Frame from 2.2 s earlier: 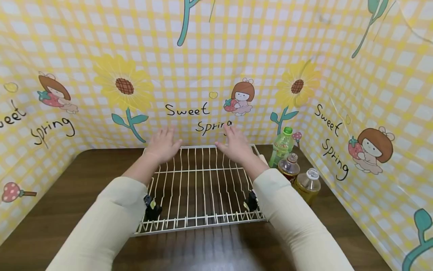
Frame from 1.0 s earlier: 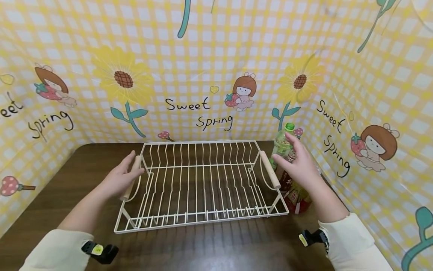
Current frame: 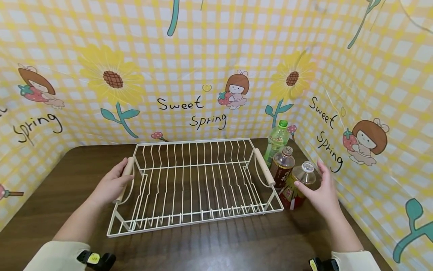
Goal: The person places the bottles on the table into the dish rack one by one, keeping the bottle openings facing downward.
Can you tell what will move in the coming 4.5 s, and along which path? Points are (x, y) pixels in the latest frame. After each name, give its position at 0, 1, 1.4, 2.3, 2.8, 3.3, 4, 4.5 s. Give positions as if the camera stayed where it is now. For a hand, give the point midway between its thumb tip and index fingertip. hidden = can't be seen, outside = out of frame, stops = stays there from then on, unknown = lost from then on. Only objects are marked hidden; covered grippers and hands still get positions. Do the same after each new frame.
bottle with red and gold label: (298, 188) (299, 186) (301, 176) (273, 150) (241, 146) (221, 151) (201, 161) (199, 165)
left hand: (125, 165) (126, 165) (126, 165) (125, 165) (125, 164) (132, 146) (178, 146) (184, 156)
right hand: (299, 170) (296, 176) (300, 165) (271, 133) (233, 135) (212, 140) (190, 154) (186, 161)

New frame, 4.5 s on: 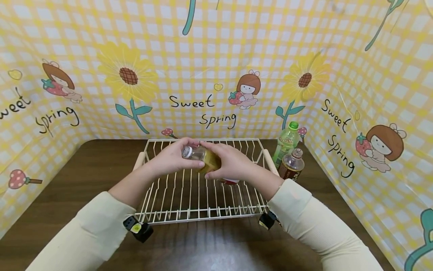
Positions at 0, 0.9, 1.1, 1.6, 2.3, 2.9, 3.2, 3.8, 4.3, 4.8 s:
bottle with red and gold label: (210, 163) (202, 158) (197, 151) (191, 133) (199, 135) (198, 138) (194, 137) (184, 139) (182, 150) (180, 154)
left hand: (194, 153) (185, 153) (177, 147) (169, 136) (182, 145) (186, 151) (163, 142) (135, 158) unknown
right hand: (195, 159) (197, 154) (200, 150) (204, 148) (204, 141) (197, 136) (193, 133) (183, 133) (180, 144) (178, 147)

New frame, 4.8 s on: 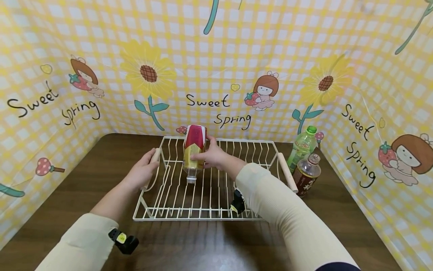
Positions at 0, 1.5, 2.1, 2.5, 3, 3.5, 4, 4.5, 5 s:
bottle with dark brown label: (306, 176) (306, 176) (306, 176) (306, 176) (306, 176) (306, 176) (311, 176) (312, 174) (311, 168)
right hand: (192, 145) (205, 133) (248, 126) (279, 132) (306, 149) (305, 166) (302, 170) (303, 168) (303, 160)

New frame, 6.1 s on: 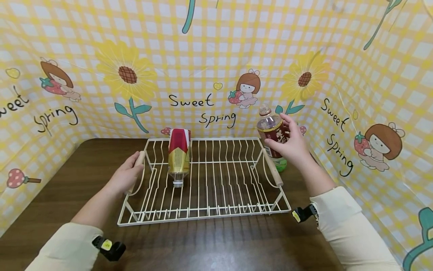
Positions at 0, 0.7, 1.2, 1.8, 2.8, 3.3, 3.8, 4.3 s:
bottle with dark brown label: (273, 135) (246, 144) (227, 156) (215, 170) (210, 169) (204, 152) stops
left hand: (135, 157) (141, 149) (179, 148) (199, 159) (193, 165) (184, 153) (187, 153) (196, 159)
right hand: (265, 126) (235, 137) (217, 152) (204, 168) (204, 162) (216, 146) (217, 145) (212, 143)

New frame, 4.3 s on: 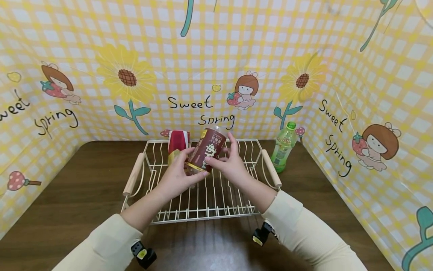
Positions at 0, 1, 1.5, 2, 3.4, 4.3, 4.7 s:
left hand: (195, 160) (157, 151) (134, 164) (136, 163) stops
right hand: (211, 144) (211, 138) (210, 144) (209, 147) (219, 142) (278, 126) (286, 136)

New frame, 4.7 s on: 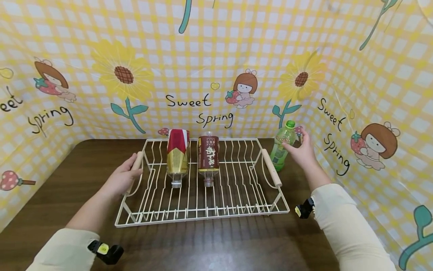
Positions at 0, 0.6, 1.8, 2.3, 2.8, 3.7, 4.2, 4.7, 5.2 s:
green plastic bottle: (283, 146) (284, 146) (283, 139) (273, 132) (257, 134) (229, 159) (222, 173) (219, 179) (220, 178)
left hand: (135, 161) (135, 161) (134, 160) (135, 158) (135, 155) (171, 149) (190, 160) (198, 173) (197, 176)
right hand: (285, 135) (280, 137) (277, 129) (264, 120) (246, 122) (215, 152) (206, 170) (202, 177) (201, 178)

